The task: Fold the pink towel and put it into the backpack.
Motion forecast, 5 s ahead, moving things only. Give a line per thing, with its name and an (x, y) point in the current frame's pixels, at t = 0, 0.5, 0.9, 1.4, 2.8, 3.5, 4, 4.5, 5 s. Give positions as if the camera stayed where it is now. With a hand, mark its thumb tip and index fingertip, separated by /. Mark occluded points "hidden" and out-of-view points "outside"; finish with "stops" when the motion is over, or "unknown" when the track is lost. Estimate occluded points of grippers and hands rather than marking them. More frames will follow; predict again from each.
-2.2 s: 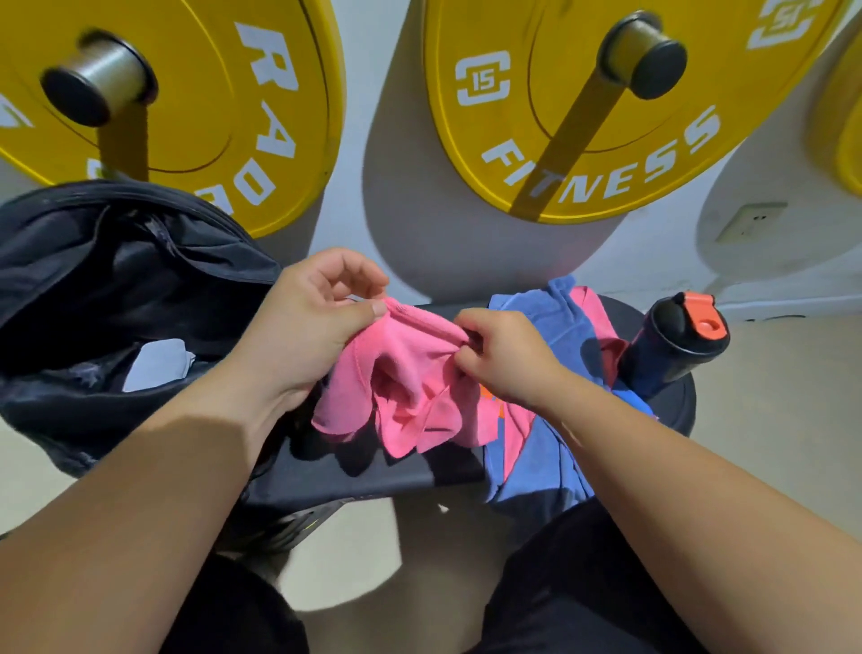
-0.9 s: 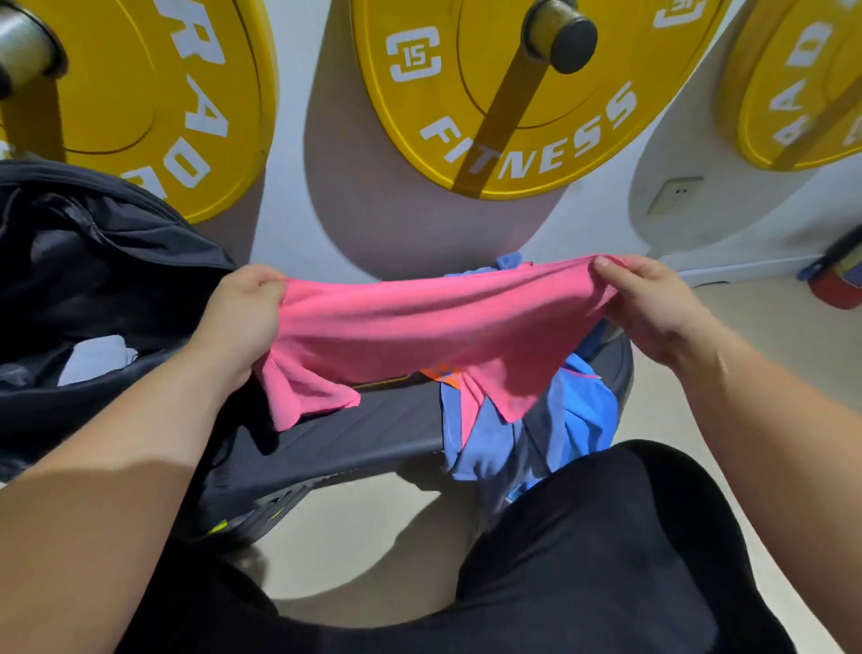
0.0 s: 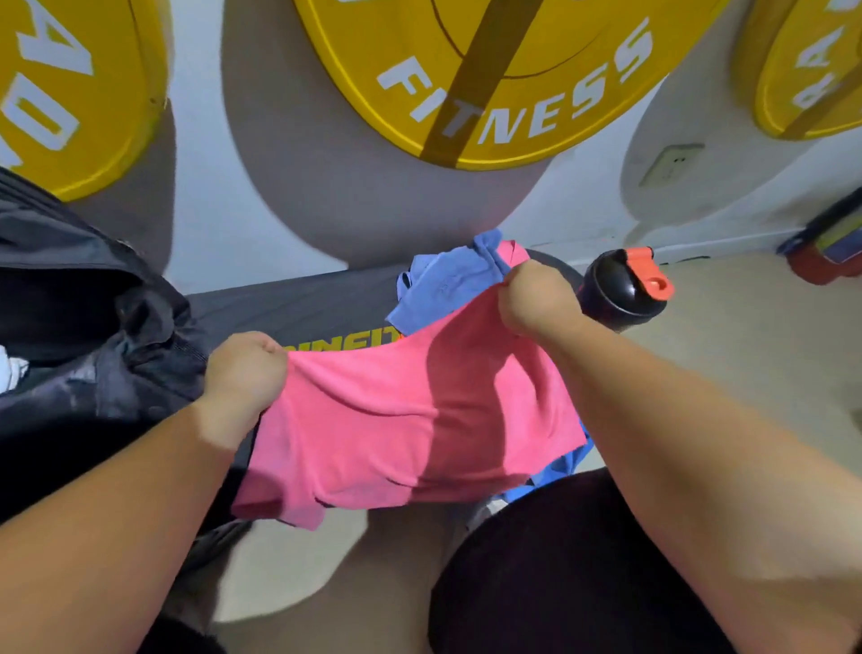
pink towel: (411, 425) (405, 410) (407, 411) (399, 366) (421, 355) (410, 384) (396, 378) (368, 373) (435, 359)
left hand: (268, 353)/(280, 365) (329, 347)/(322, 345) (315, 358)/(316, 367) (334, 331)/(326, 298) (272, 405)/(283, 372) (351, 436)/(312, 420) (281, 435)/(271, 437) (241, 400)/(226, 406) (414, 383)/(414, 386)
right hand: (518, 304)/(509, 299) (504, 278)/(498, 278) (506, 296)/(496, 301) (450, 300)/(480, 262) (305, 387)/(291, 356) (340, 340)/(309, 328) (336, 322)/(313, 310) (287, 290)/(259, 277) (406, 283)/(387, 283)

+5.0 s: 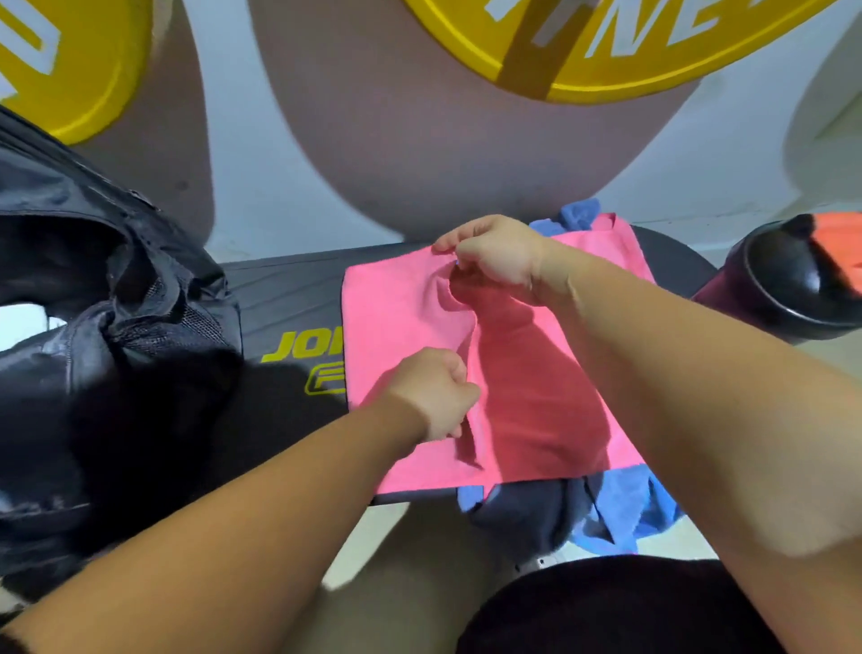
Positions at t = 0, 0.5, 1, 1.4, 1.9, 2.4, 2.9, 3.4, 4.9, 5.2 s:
pink towel: (496, 364) (517, 365) (507, 326) (495, 325) (391, 410) (390, 374) (391, 377) (392, 375) (444, 380) (443, 382)
left hand: (463, 393)/(463, 397) (496, 403)/(494, 402) (386, 433)/(340, 457) (376, 450)/(347, 467) (230, 454)/(246, 455) (413, 442)/(377, 446) (398, 465)/(398, 461) (396, 452)/(403, 452) (378, 310)/(368, 285) (352, 290)/(349, 283)
right hand: (466, 261)/(441, 261) (510, 260)/(486, 251) (385, 369)/(375, 344) (350, 354)/(378, 332) (247, 371)/(252, 322) (406, 332)/(411, 326) (391, 331)/(391, 321) (402, 318)/(404, 305) (507, 257)/(509, 259) (511, 254)/(514, 265)

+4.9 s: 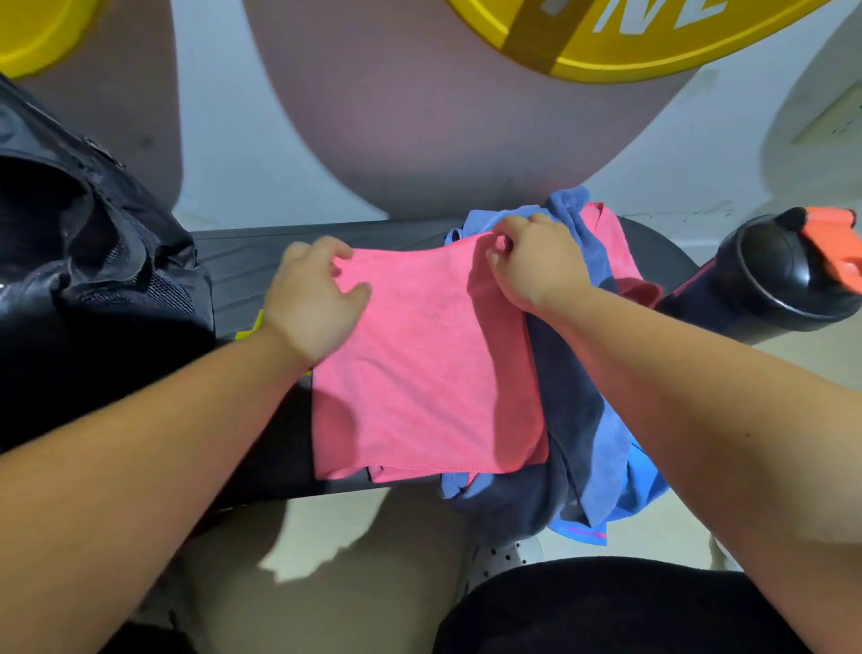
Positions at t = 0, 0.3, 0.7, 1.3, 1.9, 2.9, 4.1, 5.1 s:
pink towel: (428, 361) (426, 364) (419, 348) (439, 431) (368, 541) (389, 394) (382, 386) (372, 379)
left hand: (363, 286)/(353, 260) (333, 265)/(330, 258) (311, 254)/(312, 246) (211, 401)/(172, 412) (33, 408)/outside (242, 271)/(255, 265) (245, 423)/(235, 438) (345, 387)/(330, 326)
right hand: (498, 238)/(497, 241) (499, 237)/(501, 248) (513, 215)/(517, 221) (690, 274)/(701, 293) (717, 379)/(756, 342) (529, 257)/(517, 230) (519, 409)/(513, 399) (377, 382)/(388, 331)

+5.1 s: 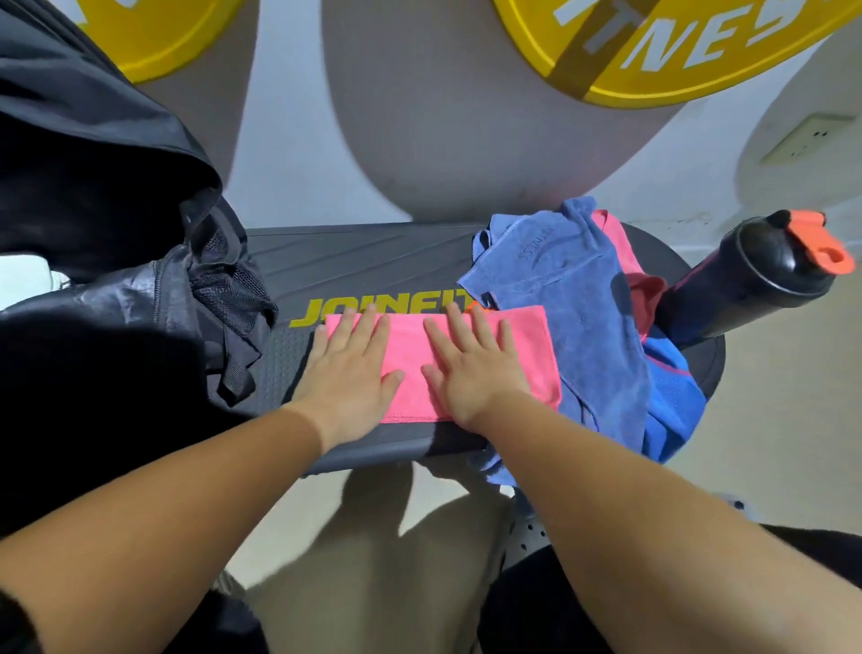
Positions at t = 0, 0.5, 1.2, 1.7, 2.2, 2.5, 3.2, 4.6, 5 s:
pink towel: (420, 361) (428, 364) (419, 366) (424, 367) (443, 365) (517, 367) (496, 365) (396, 386) (398, 392)
left hand: (398, 368)/(381, 315) (394, 377)/(372, 318) (374, 387)/(356, 322) (342, 383)/(359, 352) (388, 359)/(392, 294) (510, 360)/(503, 309) (489, 362)/(472, 311) (392, 387)/(364, 317) (377, 385)/(364, 350)
right hand: (426, 364)/(431, 319) (448, 363)/(481, 314) (404, 379)/(436, 324) (406, 378)/(433, 325) (450, 364)/(455, 332) (568, 359)/(542, 331) (512, 368)/(505, 310) (420, 372)/(422, 294) (419, 375)/(432, 339)

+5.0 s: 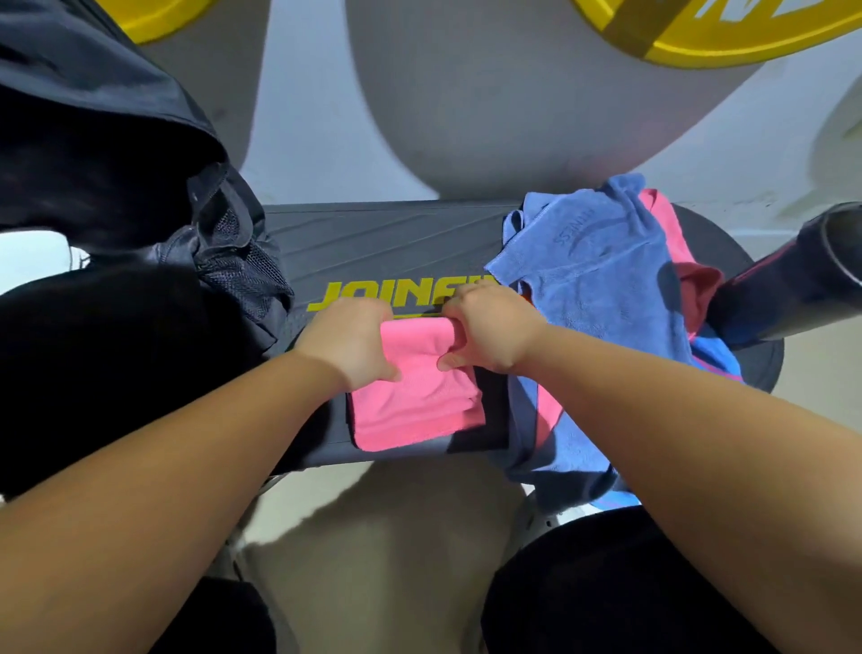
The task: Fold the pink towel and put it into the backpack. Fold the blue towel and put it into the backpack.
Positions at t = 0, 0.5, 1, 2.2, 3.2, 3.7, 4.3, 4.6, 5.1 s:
pink towel: (418, 383) (433, 355) (431, 356) (402, 346) outside (103, 278) (112, 294) (124, 294) (97, 296)
left hand: (396, 376)/(383, 338) (422, 352)/(409, 350) (414, 363)/(420, 313) (397, 361)/(443, 315) outside (60, 295)/(92, 244) (53, 323)/(88, 252) (95, 326)/(108, 239) (80, 318)/(98, 239)
right hand: (441, 366)/(455, 328) (458, 337)/(476, 339) (446, 361)/(450, 316) (436, 335)/(454, 237) outside (25, 15)/outside (36, 74)/outside (44, 88)/outside (60, 97)/outside

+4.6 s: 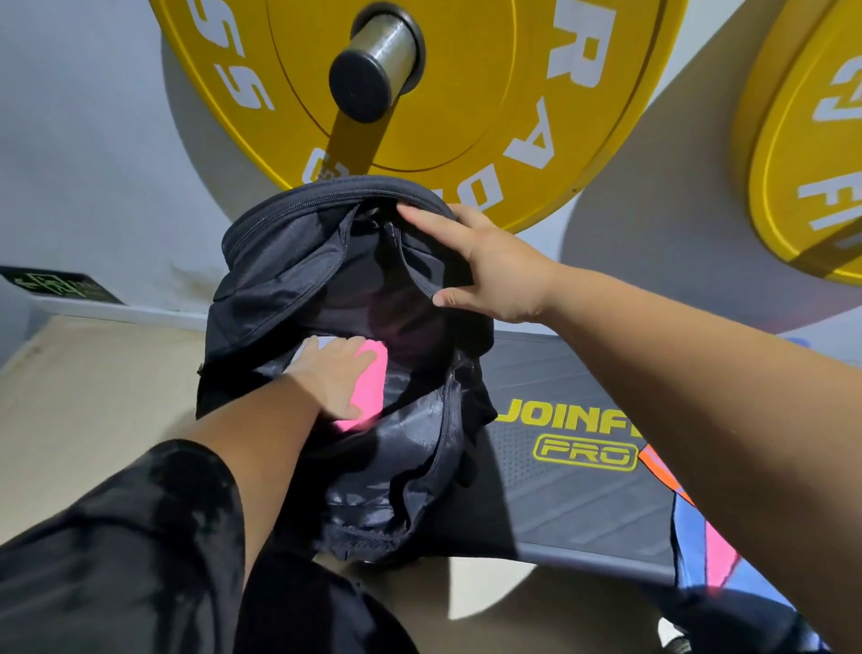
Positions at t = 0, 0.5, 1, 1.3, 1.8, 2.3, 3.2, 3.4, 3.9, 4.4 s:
pink towel: (366, 386) (354, 387) (346, 360) stops
blue towel: (748, 593) (748, 593) (748, 593) (748, 593) outside outside (750, 572) (729, 556) (702, 553) (773, 585)
left hand: (361, 412)/(374, 350) (359, 407)/(374, 353) (609, 417)/(587, 393) (739, 510)/(722, 457) (763, 518)/(764, 482) (747, 483)/(746, 488) (698, 504)/(726, 464) (670, 473)/(703, 466) (632, 467)/(644, 436) (705, 464)/(689, 483)
right hand: (435, 300)/(406, 203) (440, 304)/(412, 216) (654, 420)/(636, 364) (780, 515)/(775, 455) (816, 494)/(812, 485) (817, 467)/(788, 447) (755, 512)/(743, 509) (762, 517)/(720, 496) (734, 546)/(690, 536) (751, 492)/(732, 481)

